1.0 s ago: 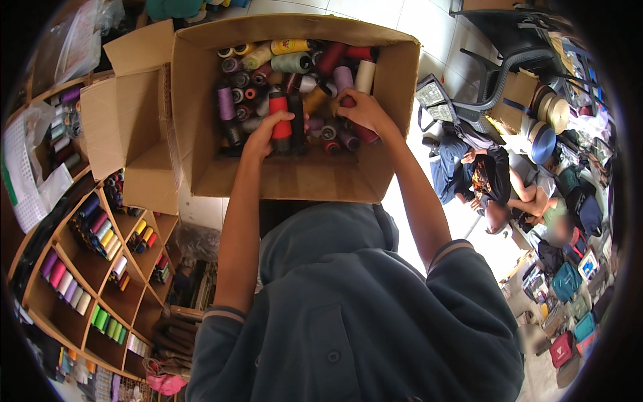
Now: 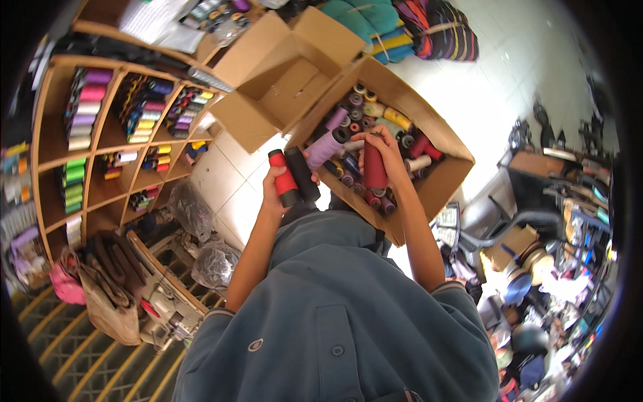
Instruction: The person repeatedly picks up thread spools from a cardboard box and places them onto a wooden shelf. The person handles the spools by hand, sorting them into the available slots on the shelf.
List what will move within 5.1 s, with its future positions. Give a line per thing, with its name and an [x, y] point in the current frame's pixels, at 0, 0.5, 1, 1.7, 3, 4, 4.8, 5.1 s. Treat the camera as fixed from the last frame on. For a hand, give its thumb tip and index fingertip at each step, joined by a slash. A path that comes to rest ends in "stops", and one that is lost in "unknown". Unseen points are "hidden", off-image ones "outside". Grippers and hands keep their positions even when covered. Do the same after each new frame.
red thread spool: [283, 178] [197, 233] [170, 263] [137, 238] [131, 239] [126, 229] [123, 229] [122, 223]
black thread spool: [301, 175] [207, 221] [171, 250] [138, 227] [133, 231] [128, 221] [125, 220] [124, 215]
lavender thread spool: [325, 148] [214, 189] [165, 227] [135, 211] [132, 214] [125, 197] [124, 170] [117, 178]
maroon thread spool: [375, 165] [255, 174] [175, 197] [139, 178] [126, 162] [119, 170] stops
left hand: [282, 168]/[308, 154] [189, 225]/[204, 203] [163, 260]/[164, 241] [133, 238]/[135, 223] [127, 237]/[133, 223] [122, 226]/[126, 214] [120, 225]/[124, 213] [119, 218]/[123, 208]
right hand: [369, 135]/[372, 137] [242, 150]/[243, 153] [156, 192]/[159, 188] [126, 179]/[127, 173] [128, 162]/[124, 155] [122, 196]/[121, 187] [123, 170]/[123, 164] [113, 205]/[117, 201]

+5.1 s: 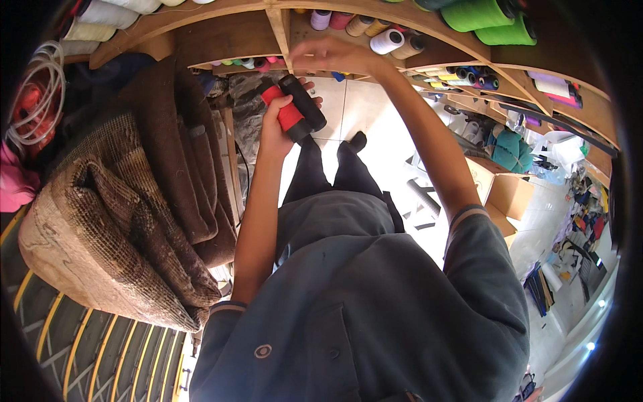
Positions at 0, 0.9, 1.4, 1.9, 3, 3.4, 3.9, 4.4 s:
red thread spool: [284, 111] [302, 94] [307, 50] [297, 31] [297, 25] stops
black thread spool: [303, 103] [301, 17] hidden hidden hidden hidden hidden hidden
left hand: [286, 96]/[301, 84] [318, 89]/[311, 86] [320, 51]/[304, 42] [315, 26]/[298, 27] [336, 49]/[332, 29] [327, 118]/[325, 115] [318, 157]/[318, 157] [435, 199]/[434, 200]
right hand: [298, 60]/[295, 55] [318, 24]/[316, 13] [315, 14]/[314, 2] [326, 6]/outside [372, 60]/[368, 41] [435, 156]/[440, 145] [453, 249]/[466, 246] [442, 275]/[455, 276]

